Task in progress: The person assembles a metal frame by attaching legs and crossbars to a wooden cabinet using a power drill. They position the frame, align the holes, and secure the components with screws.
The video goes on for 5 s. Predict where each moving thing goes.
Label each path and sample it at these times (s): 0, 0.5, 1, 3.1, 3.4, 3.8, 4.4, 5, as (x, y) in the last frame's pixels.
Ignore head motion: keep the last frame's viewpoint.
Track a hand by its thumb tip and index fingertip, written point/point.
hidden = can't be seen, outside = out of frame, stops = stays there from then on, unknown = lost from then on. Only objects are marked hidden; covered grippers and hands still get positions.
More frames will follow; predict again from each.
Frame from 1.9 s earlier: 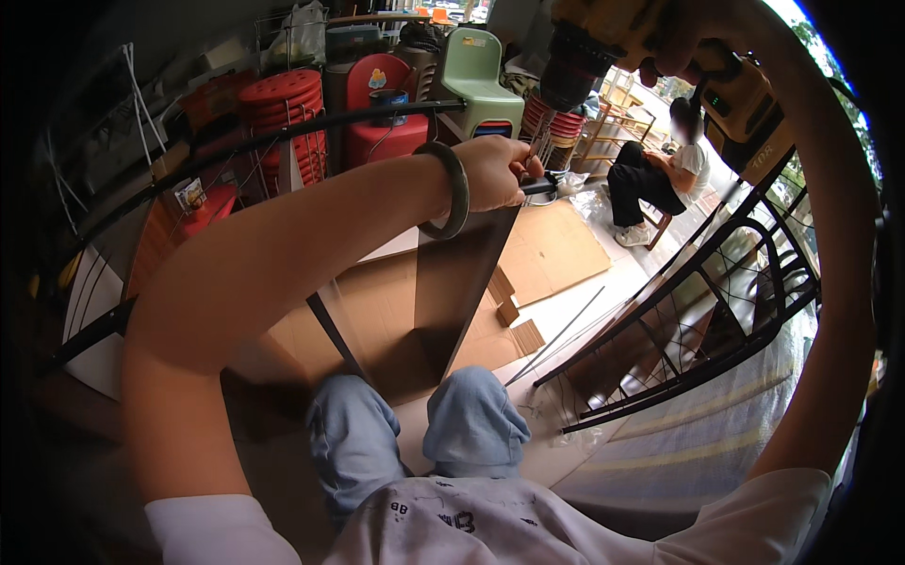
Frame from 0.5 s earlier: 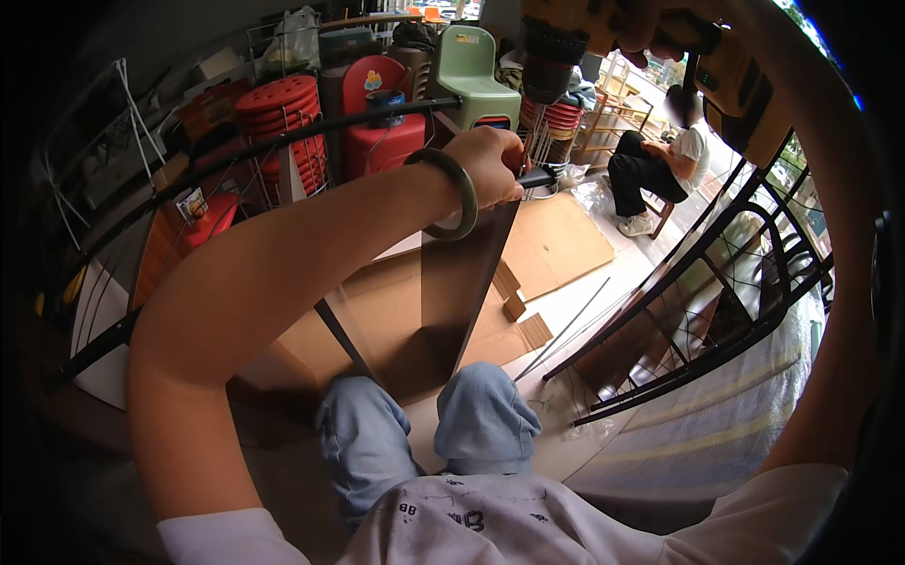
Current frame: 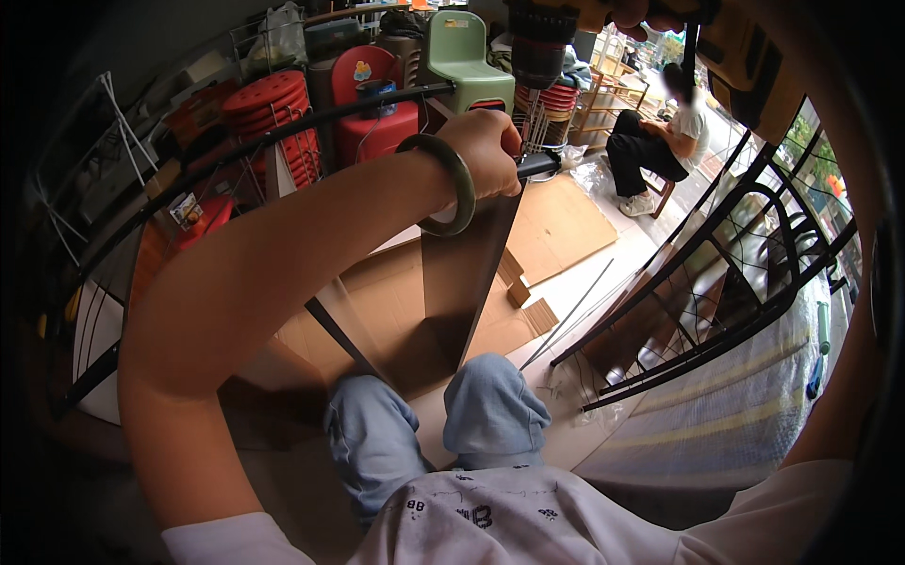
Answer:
yellow and black cordless drill: (629, 28) (627, 27) (631, 28) (582, 426) (572, 433) (583, 429) stops
wooden shelf unit with black metal frame: (332, 297) (331, 298) (331, 299) (458, 254) (500, 235) (363, 251) (330, 266) (330, 266)
left hand: (514, 190)/(509, 158) (511, 192)/(504, 151) (510, 193)/(502, 153) (451, 167)/(442, 138) (499, 169)/(491, 141) (512, 184)/(522, 150) (408, 432)/(408, 443) (418, 461)/(414, 463)
right hand: (627, 29)/(621, 29) (618, 30)/(612, 30) (622, 37)/(626, 39) (561, 449)/(570, 442) (558, 456)/(566, 455) (538, 452)/(539, 451) (516, 326)/(511, 323) (458, 349)/(457, 346)

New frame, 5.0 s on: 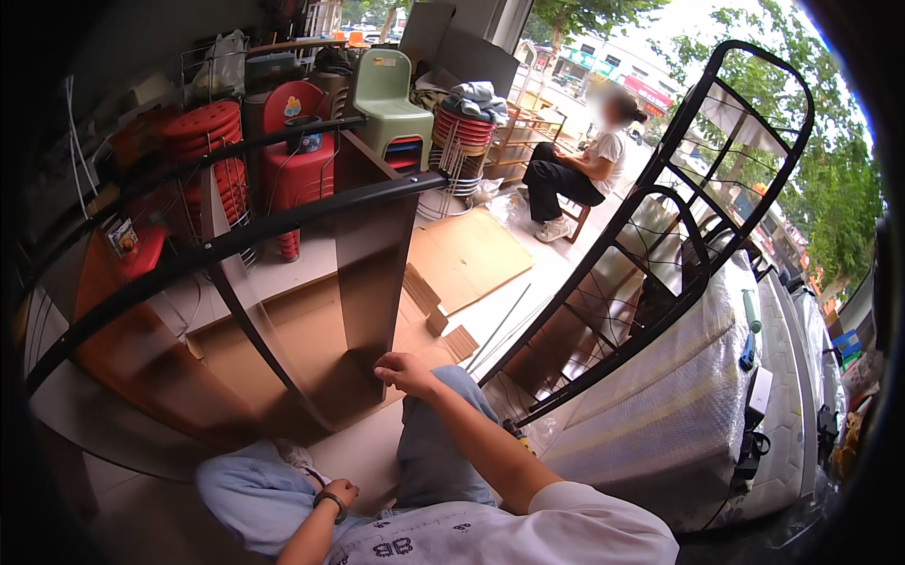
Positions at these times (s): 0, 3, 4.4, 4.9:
wooden shelf unit with black metal frame: (254, 290) (254, 290) (195, 376) (204, 365)
left hand: (355, 489)/(352, 491) (167, 451)/(175, 442) (245, 449)/(249, 444) (254, 431)/(259, 424)

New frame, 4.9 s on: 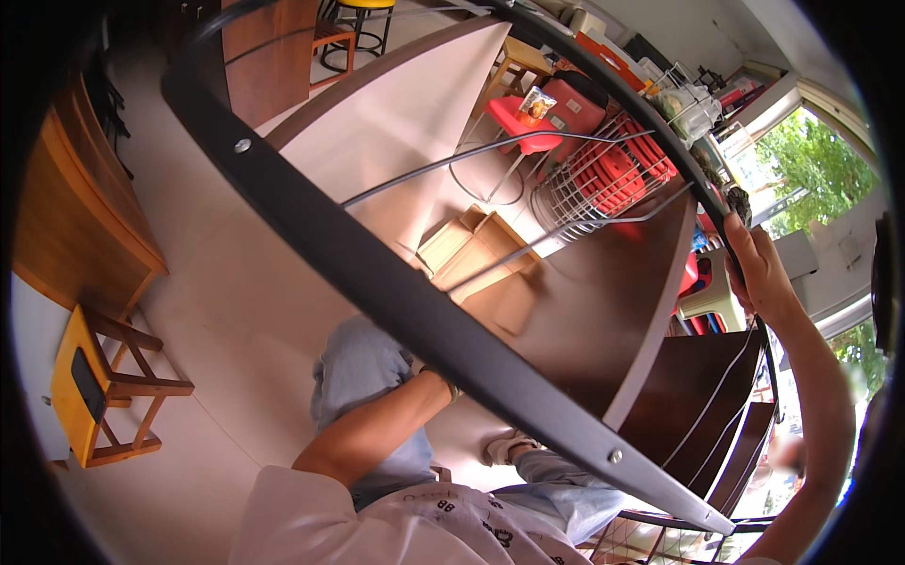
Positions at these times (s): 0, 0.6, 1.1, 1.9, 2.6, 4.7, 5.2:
wooden shelf unit with black metal frame: (580, 304) (626, 268) (601, 292) (581, 385) (578, 437) (519, 404) (516, 399)
left hand: (467, 334)/(477, 336) (524, 284)/(535, 288) (515, 307)/(526, 313) (515, 404)/(563, 428) (460, 475)/(494, 487) (432, 266)/(410, 238) (417, 264)/(410, 241)
right hand: (734, 211)/(745, 284) (766, 209)/(774, 261) (722, 255)/(728, 283) (680, 363)/(698, 371) (648, 440)/(661, 436) (621, 415)/(631, 421) (623, 430)/(636, 429)

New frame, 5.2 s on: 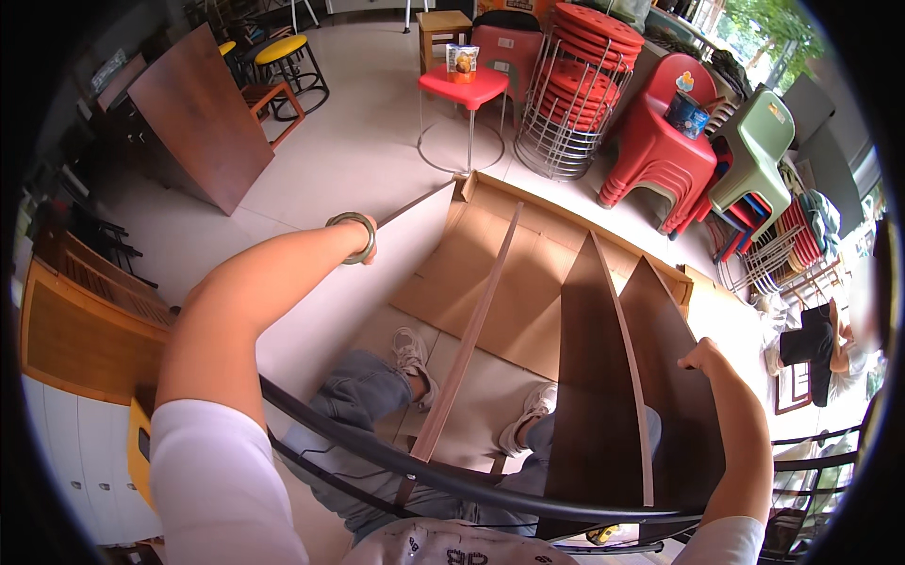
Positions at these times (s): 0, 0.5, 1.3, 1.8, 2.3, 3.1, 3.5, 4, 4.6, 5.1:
wooden shelf unit with black metal frame: (516, 367) (517, 363) (535, 278) (525, 293) (525, 296) (516, 306) (515, 322) (520, 319) (515, 305) (509, 305)
left hand: (366, 265)/(357, 246) (367, 260)/(361, 242) (400, 195)/(392, 186) (399, 209)/(395, 209) (402, 257)/(397, 252) (412, 417)/(418, 396) (424, 393)/(420, 380) (415, 406)/(413, 390) (390, 389)/(395, 380) (395, 394)/(397, 383)
right hand: (679, 365)/(697, 358) (680, 364)/(695, 358) (692, 270)/(707, 262) (664, 289)/(675, 285) (647, 320)/(657, 321) (613, 403)/(620, 388) (580, 432)/(592, 425) (562, 450)/(572, 442) (539, 446)/(550, 440) (537, 446)/(544, 439)

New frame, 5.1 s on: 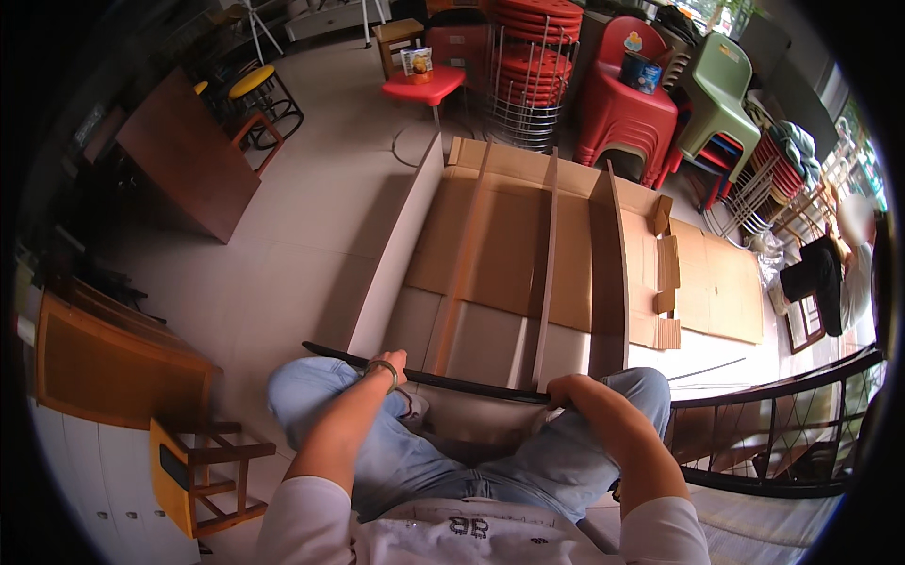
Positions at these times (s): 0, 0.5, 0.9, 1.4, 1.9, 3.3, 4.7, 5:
wooden shelf unit with black metal frame: (498, 275) (499, 280) (501, 276) (506, 280) (505, 279) (504, 296) (512, 240) (500, 228)
left hand: (399, 375)/(401, 365) (408, 379)/(408, 375) (424, 376)/(424, 377) (435, 388)/(422, 372) (416, 373)/(419, 386) (407, 206)/(401, 202) (314, 243)/(301, 239) (307, 230)/(297, 228)
right hand: (547, 412)/(555, 405) (542, 408)/(548, 402) (539, 386)/(541, 386) (506, 369)/(511, 367) (505, 371)/(509, 361) (625, 243)/(635, 241) (682, 313)/(689, 318) (668, 325)/(676, 327)

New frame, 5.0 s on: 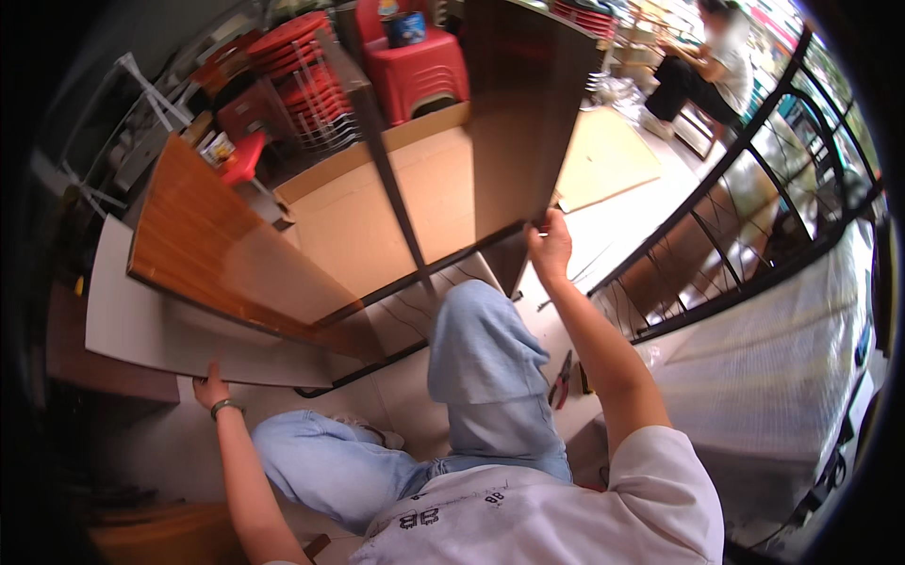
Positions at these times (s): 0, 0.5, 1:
wooden shelf unit with black metal frame: (346, 247) (319, 233) (319, 233)
left hand: (210, 357)/(204, 361) (255, 418)/(273, 412) (320, 385)/(290, 376)
right hand: (530, 224)/(540, 219) (531, 359)/(534, 359) (538, 317)/(537, 315)

